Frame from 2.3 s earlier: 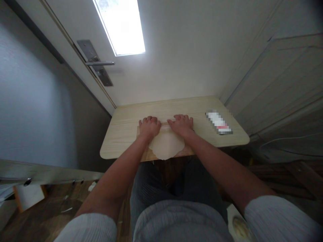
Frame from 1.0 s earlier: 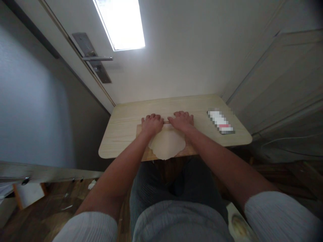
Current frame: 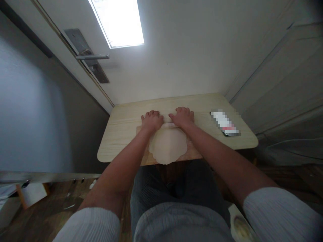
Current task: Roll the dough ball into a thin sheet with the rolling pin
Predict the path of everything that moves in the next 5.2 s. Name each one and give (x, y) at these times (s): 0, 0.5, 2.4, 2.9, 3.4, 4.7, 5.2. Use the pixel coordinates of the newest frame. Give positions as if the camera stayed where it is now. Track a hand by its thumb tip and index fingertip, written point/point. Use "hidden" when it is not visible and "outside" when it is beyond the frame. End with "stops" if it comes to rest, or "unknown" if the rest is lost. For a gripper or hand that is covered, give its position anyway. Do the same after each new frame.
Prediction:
wooden rolling pin: (167, 120) (168, 124) (168, 122) (167, 119) (167, 118) (170, 129) (172, 139)
right hand: (170, 114)/(177, 111) (172, 118)/(178, 115) (171, 116)/(176, 115) (169, 111)/(176, 111) (168, 110)/(176, 110) (175, 125)/(178, 123) (177, 140)/(182, 128)

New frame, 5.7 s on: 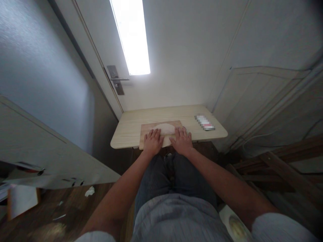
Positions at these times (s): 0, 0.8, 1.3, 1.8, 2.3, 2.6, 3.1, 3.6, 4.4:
wooden rolling pin: (167, 134) (174, 125) (177, 121) (178, 120) (178, 120) (178, 120) (179, 120) (181, 120) (171, 118)
flat round dough sheet: (166, 135) (164, 135) (164, 135) (164, 135) (164, 136) (166, 135) (164, 134) (165, 133) (166, 129)
left hand: (163, 137)/(161, 130) (152, 130)/(149, 130) (157, 126)/(154, 129) (158, 126)/(158, 128) (160, 127)/(159, 128) (161, 125)/(162, 128) (155, 127)/(154, 126) (154, 142)/(159, 135) (159, 129)/(159, 130)
right hand: (171, 137)/(175, 128) (180, 135)/(182, 134) (182, 130)/(182, 133) (182, 129)/(182, 133) (182, 129)/(182, 133) (182, 129)/(182, 133) (182, 129)/(182, 133) (184, 129)/(186, 132) (178, 122)/(177, 120)

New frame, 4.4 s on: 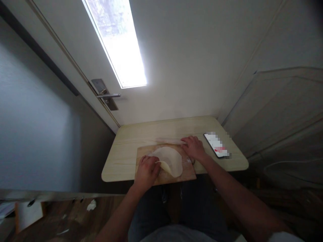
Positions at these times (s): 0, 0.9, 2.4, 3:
wooden rolling pin: (174, 142) (167, 141) (165, 142) (165, 145)
flat round dough sheet: (168, 161) (167, 150) (166, 162) (166, 162)
left hand: (159, 164)/(159, 163) (156, 148)/(156, 149) (158, 168)/(159, 160) (157, 171)/(158, 162)
right hand: (183, 145)/(182, 141) (180, 155)/(177, 154) (175, 143)/(174, 137) (174, 145)/(173, 145)

